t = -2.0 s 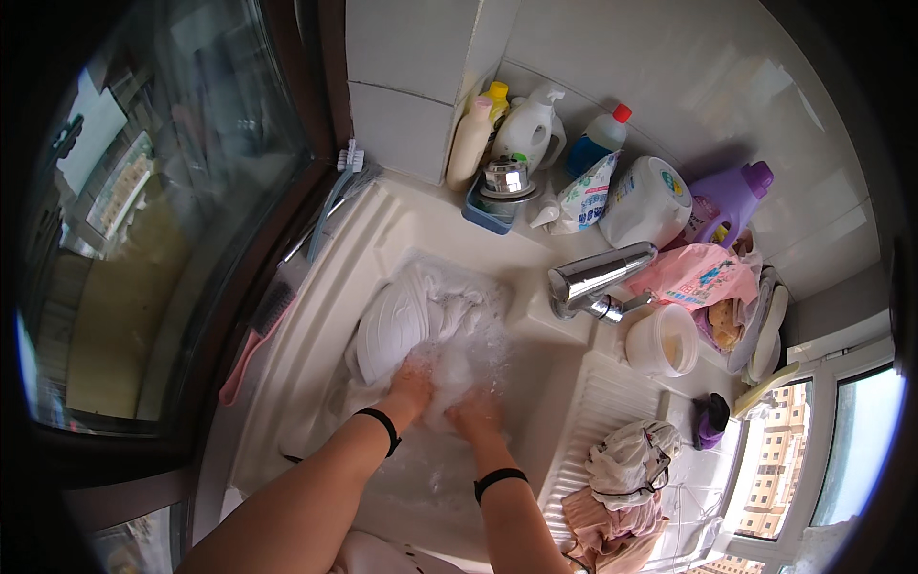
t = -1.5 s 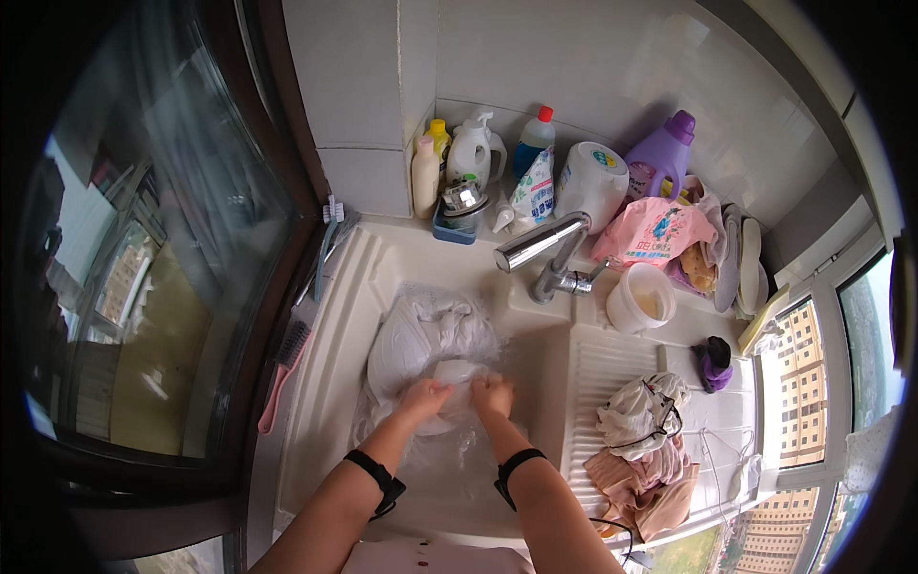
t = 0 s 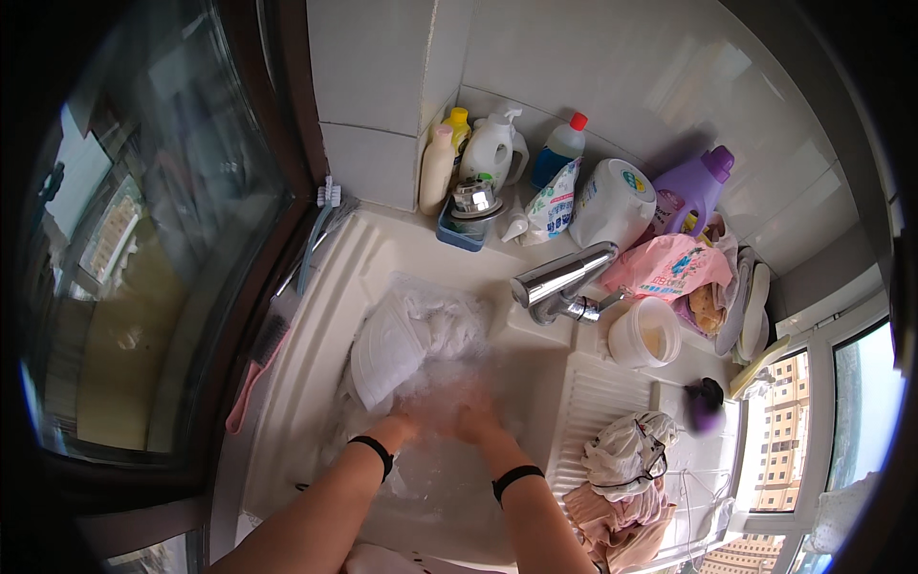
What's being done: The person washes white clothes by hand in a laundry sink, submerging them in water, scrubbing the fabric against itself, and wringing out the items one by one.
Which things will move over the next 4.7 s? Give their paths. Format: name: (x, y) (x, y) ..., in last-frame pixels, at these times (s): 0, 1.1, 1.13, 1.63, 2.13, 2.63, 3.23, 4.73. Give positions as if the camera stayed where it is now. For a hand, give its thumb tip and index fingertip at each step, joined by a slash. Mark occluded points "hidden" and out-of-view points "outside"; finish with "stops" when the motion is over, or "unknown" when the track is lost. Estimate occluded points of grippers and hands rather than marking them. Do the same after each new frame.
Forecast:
cream-white garment: (442, 399) (453, 459) (456, 464) (406, 431) (442, 444) (431, 457) (442, 434) (436, 435)
left hand: (426, 438)/(436, 403) (449, 417)/(456, 413) (453, 428)/(460, 425) (398, 390)/(390, 361) (421, 408)/(405, 390) (410, 396)/(421, 394) (446, 377)/(434, 343) (413, 451)/(425, 422)
right hand: (452, 419)/(458, 385) (482, 462)/(481, 456) (489, 466)/(488, 459) (432, 461)/(416, 420) (461, 433)/(460, 415) (389, 423)/(394, 424) (491, 383)/(483, 373) (439, 445)/(453, 415)

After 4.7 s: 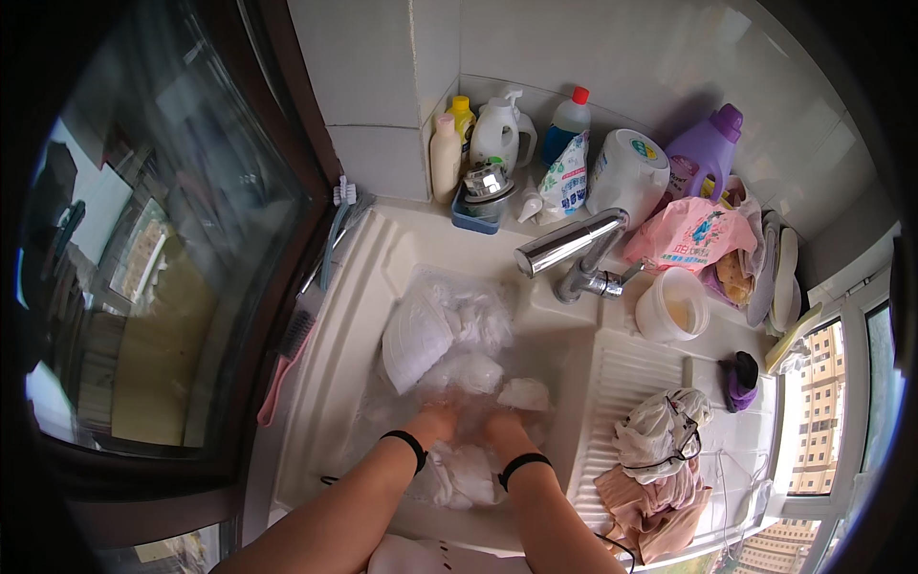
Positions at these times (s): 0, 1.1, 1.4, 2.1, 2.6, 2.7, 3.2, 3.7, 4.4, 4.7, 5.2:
cream-white garment: (470, 423) (459, 414) (476, 388) (474, 404) (503, 400) (500, 394) (476, 432) (484, 407) (483, 405) (479, 390) (473, 384)
left hand: (448, 440)/(460, 411) (452, 380)/(440, 338) (477, 408)/(473, 392) (437, 374)/(432, 359) (433, 353)/(437, 349) (429, 343)/(438, 339) (463, 405)/(472, 384) (458, 380)/(462, 375) (398, 350)/(394, 330) (421, 325)/(431, 334) (450, 431)/(445, 415)
right hand: (474, 434)/(487, 402) (512, 370)/(507, 372) (520, 329)/(508, 335) (567, 392)/(581, 368) (587, 366)/(590, 355) (587, 362)/(589, 352) (478, 407)/(506, 385) (515, 384)/(532, 363) (574, 368)/(582, 352) (566, 347)/(561, 348) (476, 440)/(488, 414)

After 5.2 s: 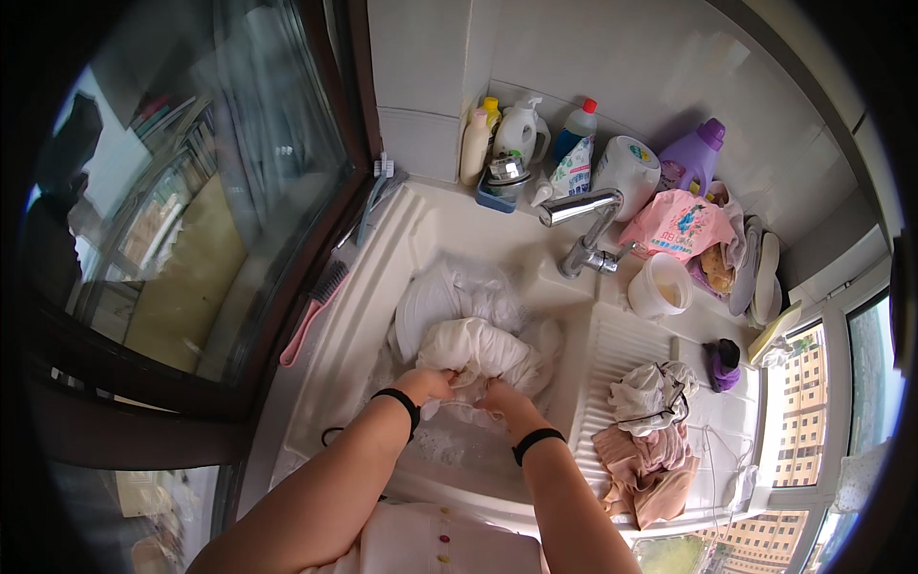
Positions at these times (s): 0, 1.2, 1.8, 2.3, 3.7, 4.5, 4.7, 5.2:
cream-white garment: (478, 356) (477, 347) (474, 363) (482, 342) (500, 348) (472, 377) (470, 376) (477, 387)
left hand: (455, 397)/(449, 385) (441, 365)/(445, 336) (439, 322)/(439, 326) (502, 286)/(502, 286) (451, 383)/(467, 364) (452, 406)/(465, 368) (452, 394)/(464, 366) (465, 362)/(465, 332)
right hand: (477, 409)/(489, 387) (475, 384)/(481, 370) (525, 354)/(532, 348) (550, 288)/(555, 275) (552, 265)/(538, 265) (487, 399)/(496, 348) (489, 390)/(498, 344) (496, 372)/(513, 358)

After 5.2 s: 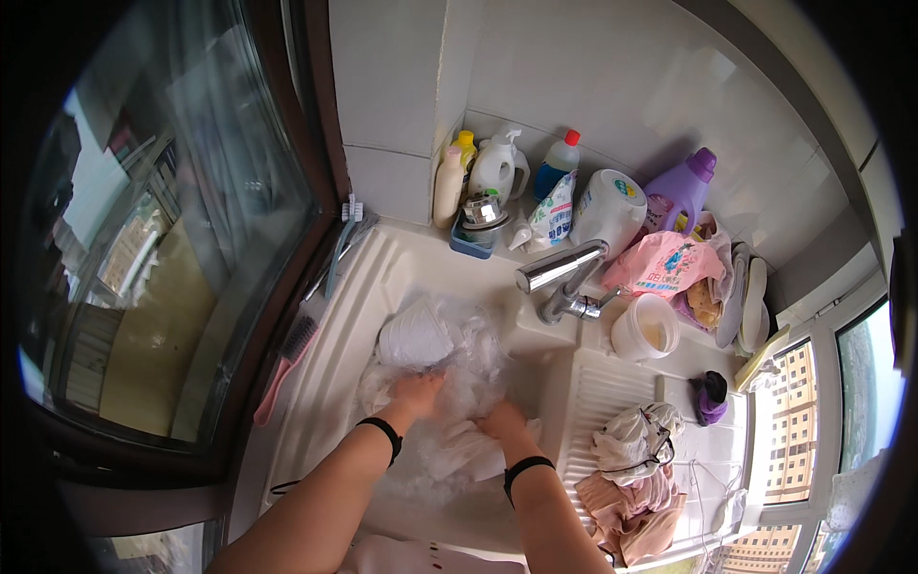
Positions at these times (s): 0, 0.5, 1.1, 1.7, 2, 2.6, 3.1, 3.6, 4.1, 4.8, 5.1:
cream-white garment: (456, 430) (483, 396) (463, 451) (458, 454) (465, 450) (468, 410) (491, 379) (522, 435) (529, 403) (477, 366) (456, 367)
left hand: (443, 407)/(442, 375) (488, 415)/(474, 334) (463, 420)/(489, 431) (476, 445)/(472, 416) (476, 441)/(471, 419) (476, 405)/(469, 387) (519, 398)/(512, 391) (541, 468)/(550, 406) (517, 453)/(521, 419) (512, 445)/(524, 401) (500, 439)/(491, 398)
right hand: (475, 415)/(493, 399) (495, 365)/(500, 342) (507, 414)/(482, 391) (494, 432)/(496, 403) (481, 446)/(493, 410) (476, 411)/(506, 378) (456, 410)/(469, 383) (473, 434)/(471, 421) (512, 393)/(519, 383) (464, 458)/(466, 408) (449, 459)/(448, 418)

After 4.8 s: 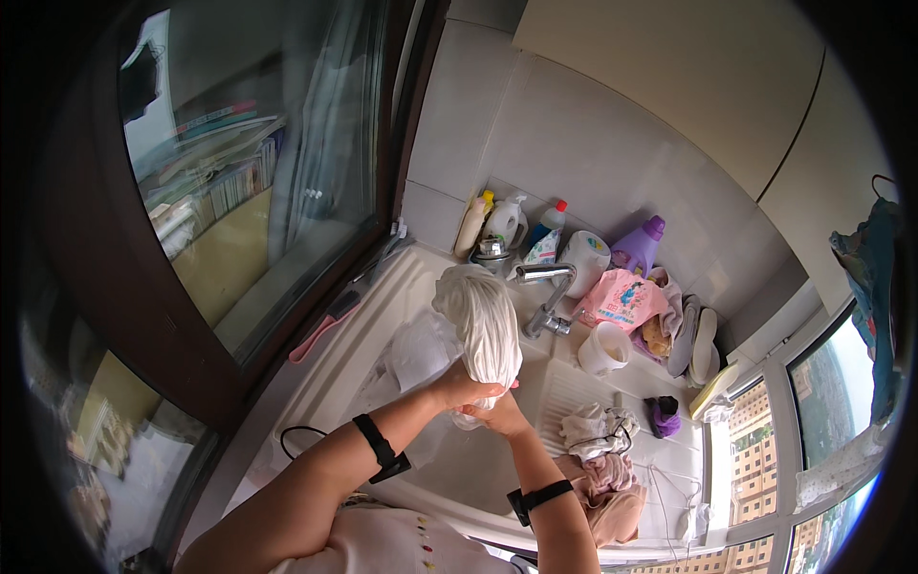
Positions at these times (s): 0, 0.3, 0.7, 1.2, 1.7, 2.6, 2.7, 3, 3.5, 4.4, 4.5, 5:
cream-white garment: (480, 333) (463, 336) (465, 342) (436, 354) (448, 355) (534, 364) (550, 368) (621, 412) (605, 444) (602, 448) (609, 444) (602, 441)
left hand: (502, 386)/(511, 360) (491, 391)/(486, 363) (485, 404)/(486, 377) (417, 368)/(434, 372) (426, 363)/(447, 355) (485, 360)/(502, 378) (490, 363)/(502, 382) (533, 403)/(531, 417) (545, 440)/(544, 435) (548, 477)/(568, 452) (552, 474)/(571, 454) (569, 466)/(583, 448)
right hand: (460, 410)/(465, 375) (446, 415)/(449, 383) (445, 405)/(450, 378) (450, 380)/(440, 350) (438, 383)/(444, 369) (520, 386)/(534, 374) (529, 388)/(543, 377) (602, 429)/(610, 427) (574, 444)/(573, 456) (629, 443)/(652, 428) (632, 453)/(651, 432) (600, 429)/(623, 408)

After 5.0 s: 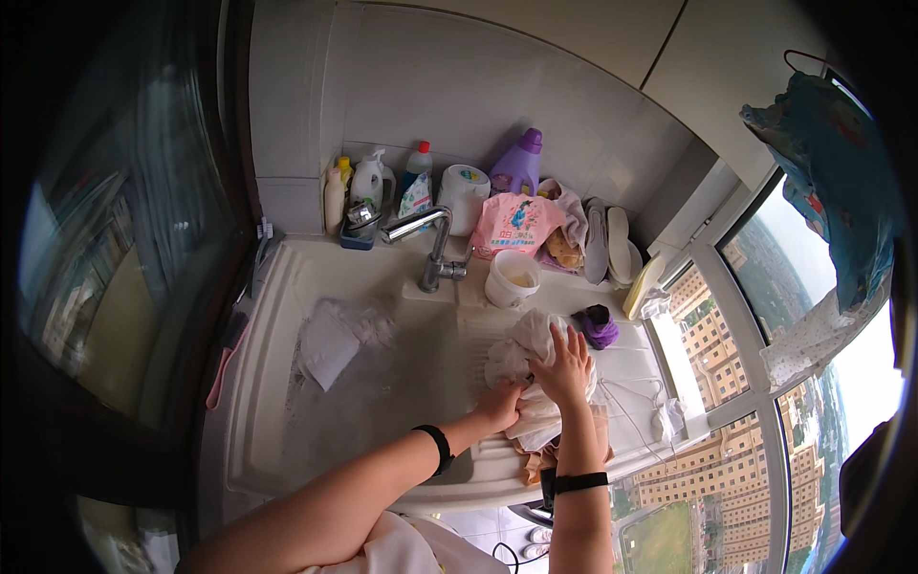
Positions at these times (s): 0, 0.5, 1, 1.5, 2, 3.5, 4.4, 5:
white garment with padded cups: (339, 340) (344, 338) (340, 335) (363, 366) (381, 401) (357, 342) (359, 374) (360, 394)
left hand: (518, 411)/(526, 388) (359, 365)/(350, 347) (357, 383)/(331, 345) (358, 424)/(365, 404) (353, 444)/(370, 427) (342, 274)/(337, 264) (337, 322)/(339, 316) (361, 396)/(358, 365)
right hand: (536, 367)/(554, 337) (401, 384)/(405, 362) (370, 368)/(362, 337) (395, 434)/(398, 419) (393, 274)/(387, 280) (395, 382)/(404, 371) (409, 369)/(421, 352) (390, 408)/(406, 378)

